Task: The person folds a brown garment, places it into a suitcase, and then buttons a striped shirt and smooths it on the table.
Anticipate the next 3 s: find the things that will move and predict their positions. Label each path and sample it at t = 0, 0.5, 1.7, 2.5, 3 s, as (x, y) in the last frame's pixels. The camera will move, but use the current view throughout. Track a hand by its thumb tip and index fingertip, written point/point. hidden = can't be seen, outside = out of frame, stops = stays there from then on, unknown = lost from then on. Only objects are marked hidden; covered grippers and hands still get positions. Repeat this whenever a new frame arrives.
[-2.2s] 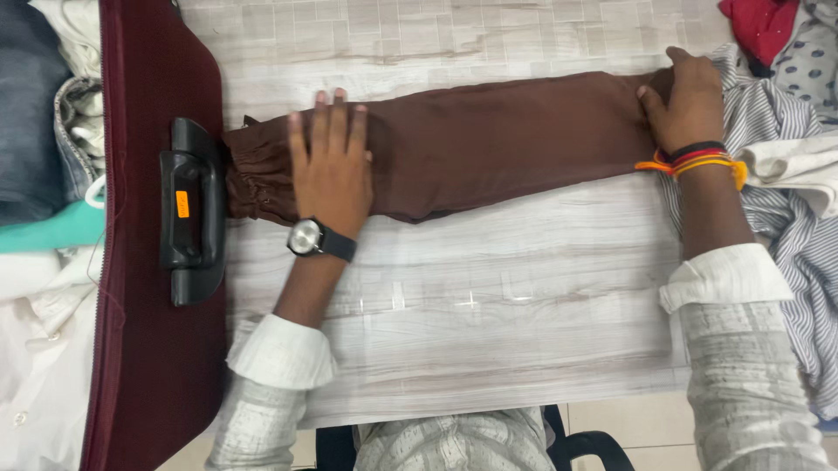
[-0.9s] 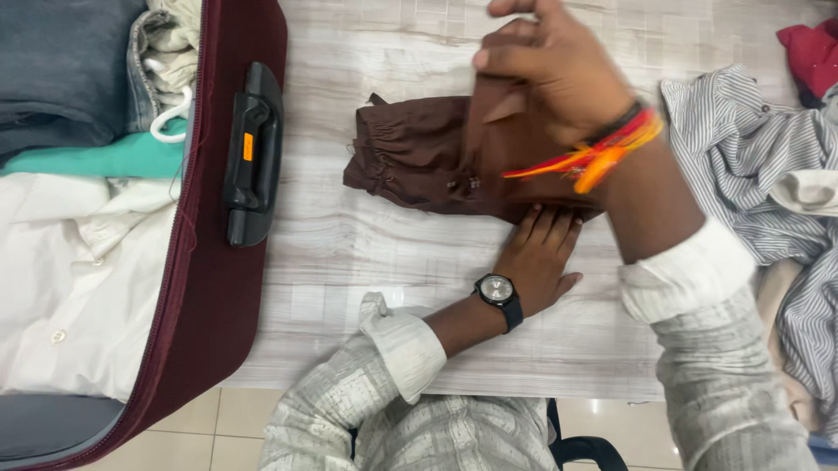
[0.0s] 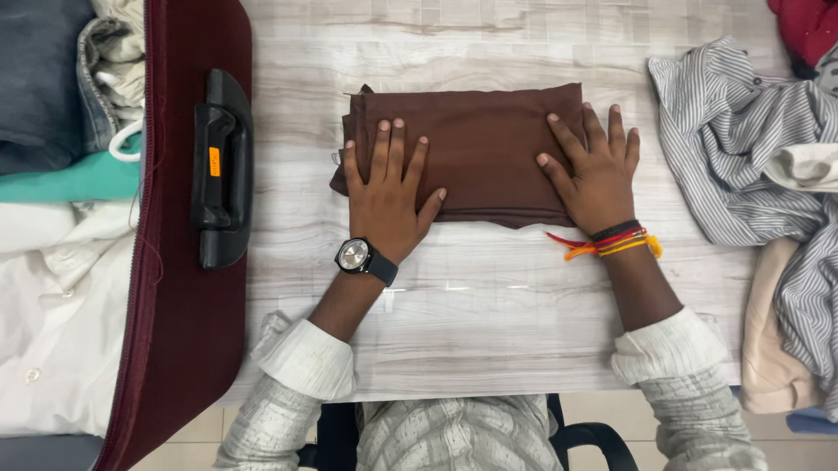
brown garment: (469, 154) (506, 187) (506, 196) (520, 232) (510, 241)
left hand: (442, 192)/(421, 140) (449, 231)/(467, 175) (499, 257)/(501, 216) (436, 239)/(450, 206) (504, 271)/(503, 222)
right hand: (541, 163)/(560, 116) (621, 186)/(641, 117) (538, 119)/(542, 98) (516, 308)/(505, 269) (517, 276)/(514, 232)

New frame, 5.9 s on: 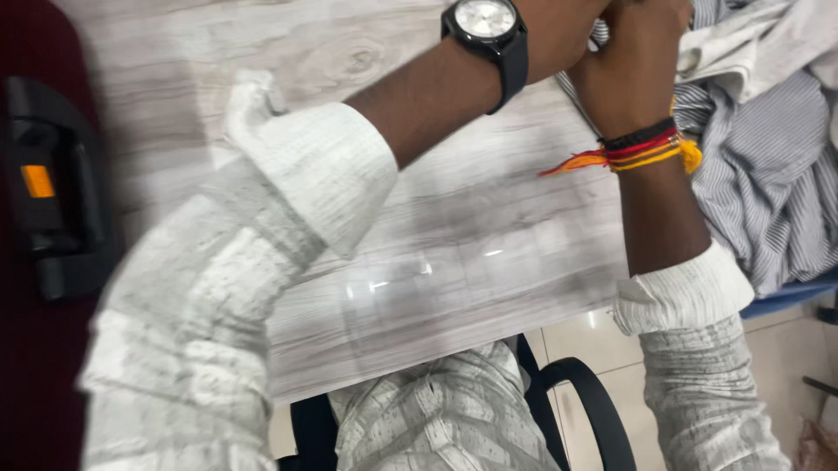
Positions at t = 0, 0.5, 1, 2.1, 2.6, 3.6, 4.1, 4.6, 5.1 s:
grey and white striped shirt: hidden (672, 118) (630, 129) (434, 187) (370, 199) (393, 191) (419, 165) (421, 203) (453, 201)
off-white garment: (753, 46) (758, 39) hidden (688, 71) stops
right hand: (564, 47)/(588, 30) (636, 90)/(667, 57) (716, 88)/(739, 51) (469, 225)/(448, 194) (473, 289)/(475, 275) (535, 90)/(542, 74) (549, 77)/(567, 31) (513, 192)/(493, 140) (627, 73)/(647, 47)

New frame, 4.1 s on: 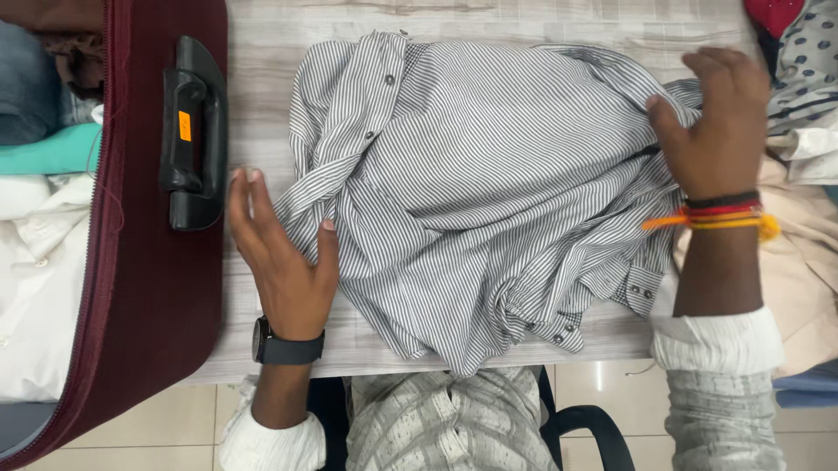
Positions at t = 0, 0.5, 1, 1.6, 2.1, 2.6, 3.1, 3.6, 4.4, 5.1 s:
grey and white striped shirt: (484, 190) (479, 232) (514, 231) (510, 254) (518, 191) (507, 212) (517, 342) (495, 206) (501, 194) (477, 158)
left hand: (329, 211)/(263, 167) (290, 101)/(310, 99) (300, 158)/(289, 119) (477, 277)/(495, 220) (421, 251)/(442, 221) (378, 192)/(328, 132) (333, 361)/(359, 357) (481, 205)/(477, 130) outside outside
right hand: (654, 117)/(689, 70) (581, 238)/(571, 176) (752, 125)/(788, 99) (546, 237)/(544, 219) (677, 11)/(695, 4) (620, 137)/(621, 80) (646, 300)/(608, 295) (586, 9)/outside (610, 146)/(628, 120) outside

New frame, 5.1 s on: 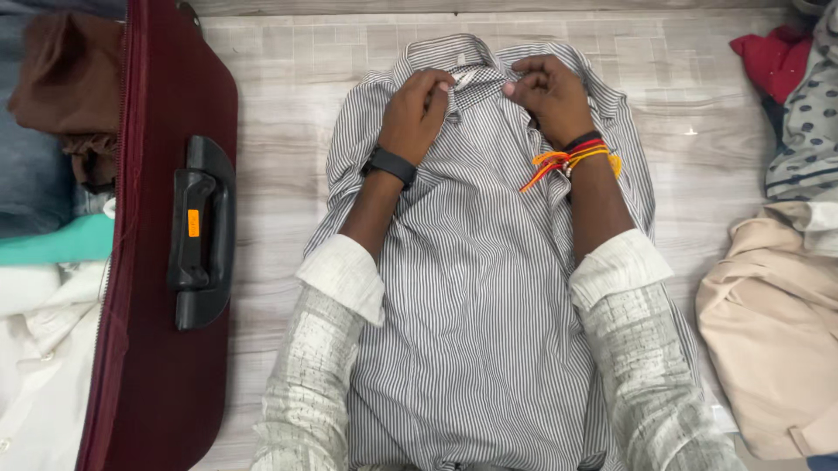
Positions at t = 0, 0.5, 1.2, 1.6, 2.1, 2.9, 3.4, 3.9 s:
grey and white striped shirt: (478, 255) (487, 238) (484, 250) (490, 260) stops
left hand: (450, 91)/(452, 79) (454, 91)/(454, 76) (464, 94)/(468, 78) (463, 70)/(454, 72) (466, 64)/(454, 69) (483, 65)/(487, 81) (494, 74)/(495, 74) (494, 84)/(485, 91)
right hand: (508, 90)/(515, 70) (541, 49)/(540, 29) (507, 72)/(520, 60) (501, 101)/(504, 89) (481, 136)/(479, 122) (496, 98)/(502, 88) (504, 88)/(507, 75) (508, 93)/(507, 85)

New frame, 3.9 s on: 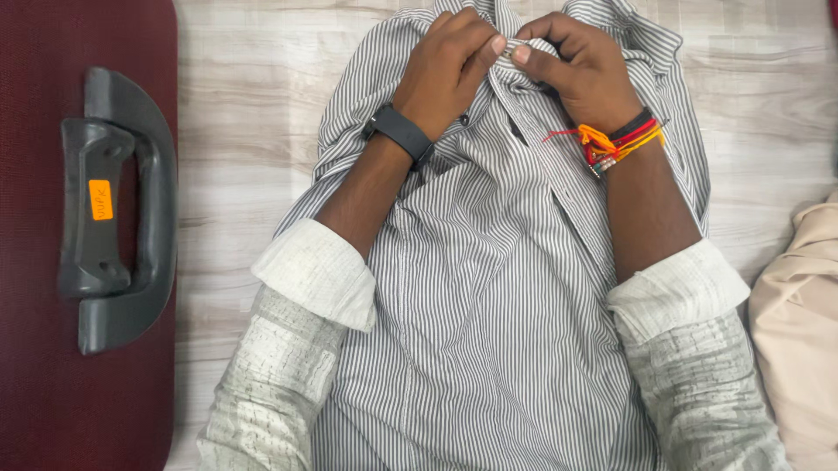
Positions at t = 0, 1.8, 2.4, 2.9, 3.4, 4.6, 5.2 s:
grey and white striped shirt: (491, 249) (481, 230) (474, 236) stops
left hand: (503, 43)/(492, 52) (414, 2)/(405, 7) (449, 76)/(441, 61) (467, 59)/(456, 56) (472, 61)/(464, 59) (470, 61)/(468, 59) (468, 56)/(461, 55)
right hand: (519, 56)/(518, 46) (471, 68)/(505, 60) (480, 70)/(491, 65) (493, 59)/(504, 32) (474, 69)/(501, 13) (485, 69)/(510, 10) (471, 75)/(491, 21)

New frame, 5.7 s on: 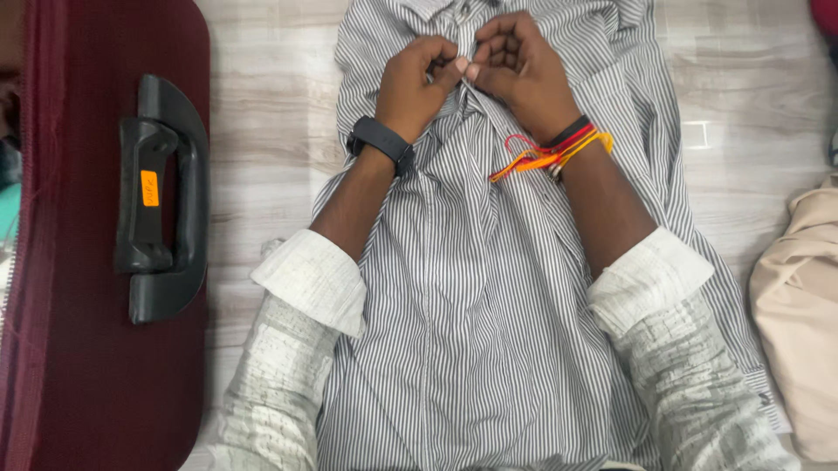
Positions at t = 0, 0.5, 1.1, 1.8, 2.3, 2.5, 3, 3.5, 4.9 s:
grey and white striped shirt: (482, 229) (476, 216) (492, 229) (498, 240) (498, 237) (499, 236) (498, 237) (498, 238) (505, 240)
left hand: (465, 63)/(458, 58) (463, 24)/(452, 13) (384, 124)/(385, 87) (481, 133)/(464, 132) (471, 106)/(461, 100) (474, 109)/(461, 104) (475, 117)/(467, 110) (484, 125)/(477, 116) (489, 102)/(486, 102)
right hand: (471, 75)/(482, 40) (472, 39)/(461, 10) (493, 110)/(516, 96) (495, 105)/(508, 90) (536, 65)/(532, 60) (509, 99)/(517, 83) (544, 73)/(533, 74) (511, 119)/(513, 105) (494, 121)/(512, 100)

